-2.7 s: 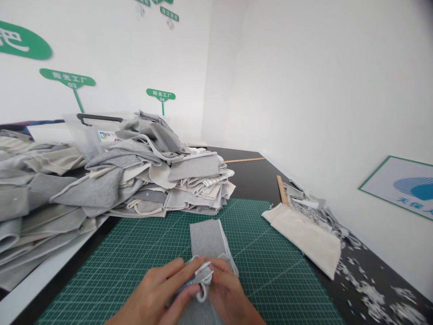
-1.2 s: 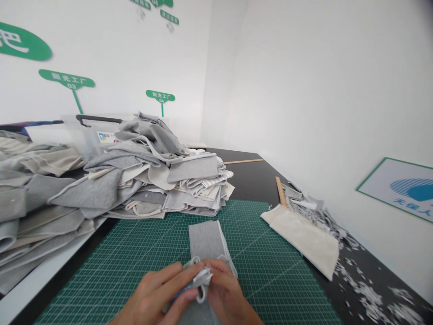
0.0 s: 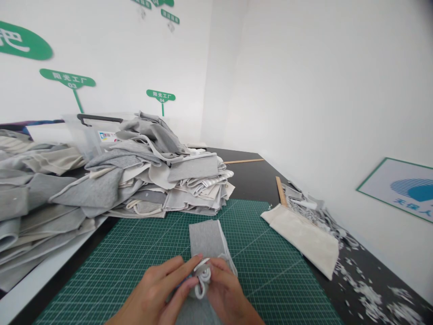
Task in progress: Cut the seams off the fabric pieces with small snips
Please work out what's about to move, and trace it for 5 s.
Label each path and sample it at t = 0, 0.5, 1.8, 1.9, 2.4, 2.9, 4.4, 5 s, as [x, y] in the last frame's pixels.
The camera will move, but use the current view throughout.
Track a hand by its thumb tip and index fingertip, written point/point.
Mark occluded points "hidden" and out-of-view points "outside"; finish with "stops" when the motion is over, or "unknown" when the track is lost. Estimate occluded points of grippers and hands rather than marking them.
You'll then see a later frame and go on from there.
small blue-handled snips: [191, 274] [193, 278] [188, 273] [176, 265] [164, 232] [168, 261] [175, 281] [175, 287]
long gray fabric piece with rolled edges: [200, 305] [200, 306] [197, 306] [193, 303] [186, 315] [186, 307] [193, 309] outside
left hand: [190, 286]/[201, 261] [191, 288]/[202, 262] [187, 280]/[198, 256] [182, 269]/[191, 246] [170, 233]/[177, 218] [177, 262]/[189, 249] [172, 291]/[187, 263] [167, 296]/[185, 270]
right hand: [208, 268]/[203, 267] [209, 268]/[202, 266] [208, 266]/[202, 269] [208, 264]/[203, 276] [209, 261]/[203, 281] [191, 264]/[188, 264] [185, 284]/[174, 301] [184, 286]/[174, 301]

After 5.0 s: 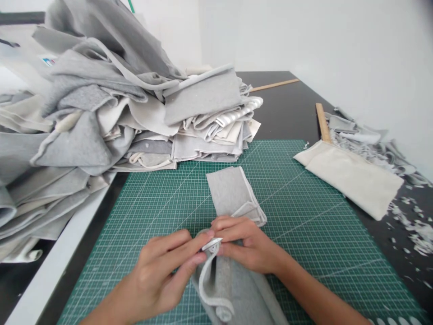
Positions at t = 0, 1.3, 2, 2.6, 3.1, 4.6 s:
small blue-handled snips: [202, 250] [198, 256] [196, 252] [167, 195] [168, 197] [173, 197]
long gray fabric piece with rolled edges: [233, 291] [237, 307] [236, 311] [233, 313] outside hidden
left hand: [195, 254]/[211, 235] [196, 260]/[209, 234] [195, 256]/[208, 232] [174, 196]/[181, 184] [177, 197]/[182, 187] [179, 198]/[185, 188]
right hand: [213, 250]/[203, 261] [213, 253]/[205, 260] [213, 252]/[201, 256] [221, 228]/[212, 228] [198, 281]/[192, 223] unknown

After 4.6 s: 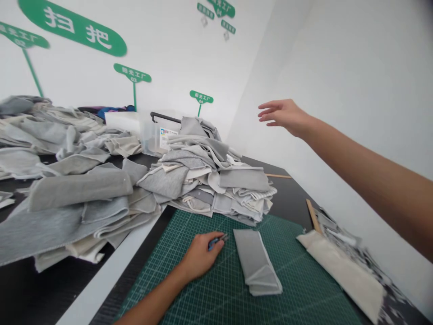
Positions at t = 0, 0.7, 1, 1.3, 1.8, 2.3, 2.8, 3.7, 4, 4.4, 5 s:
small blue-handled snips: [216, 240] [216, 247] [231, 252] [255, 273] [258, 303] [271, 318] [267, 315] [275, 316] [278, 319] stops
folded light gray fabric piece: [256, 262] [248, 263] [261, 299] [265, 313] [265, 313] [265, 313] [264, 309] [268, 307] stops
left hand: [224, 241]/[224, 235] [225, 252]/[223, 242] [242, 259]/[238, 246] [267, 282]/[264, 268] [256, 309]/[268, 292] outside/[279, 305] outside/[273, 301] outside/[283, 308] outside/[285, 311] stops
right hand: [262, 120]/[259, 110] [253, 270]/[257, 250] [271, 314]/[266, 276] [285, 287]/[275, 266] [291, 300]/[279, 291] outside/[284, 308] [290, 317]/[288, 317] [295, 318]/[291, 316] [294, 315]/[292, 315] [294, 317]/[293, 317] outside/[286, 312]

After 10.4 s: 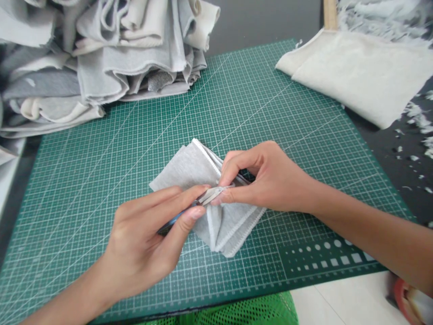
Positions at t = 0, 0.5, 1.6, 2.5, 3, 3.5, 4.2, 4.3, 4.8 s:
small blue-handled snips: [194, 205] [196, 205] [199, 205] [200, 205] [173, 204] [183, 206] [182, 208] [184, 207] [190, 209]
left hand: [199, 212]/[210, 193] [201, 210]/[212, 190] [203, 211]/[215, 191] [205, 210]/[216, 191] [184, 211]/[193, 187] [192, 213]/[204, 189] [189, 216]/[201, 191] stops
right hand: [213, 201]/[221, 196] [214, 203]/[222, 198] [216, 204]/[221, 200] [214, 206]/[221, 198] [214, 207]/[218, 198] [214, 205]/[216, 197] [216, 208]/[215, 196] [222, 215]/[214, 197] [223, 195]/[217, 190]

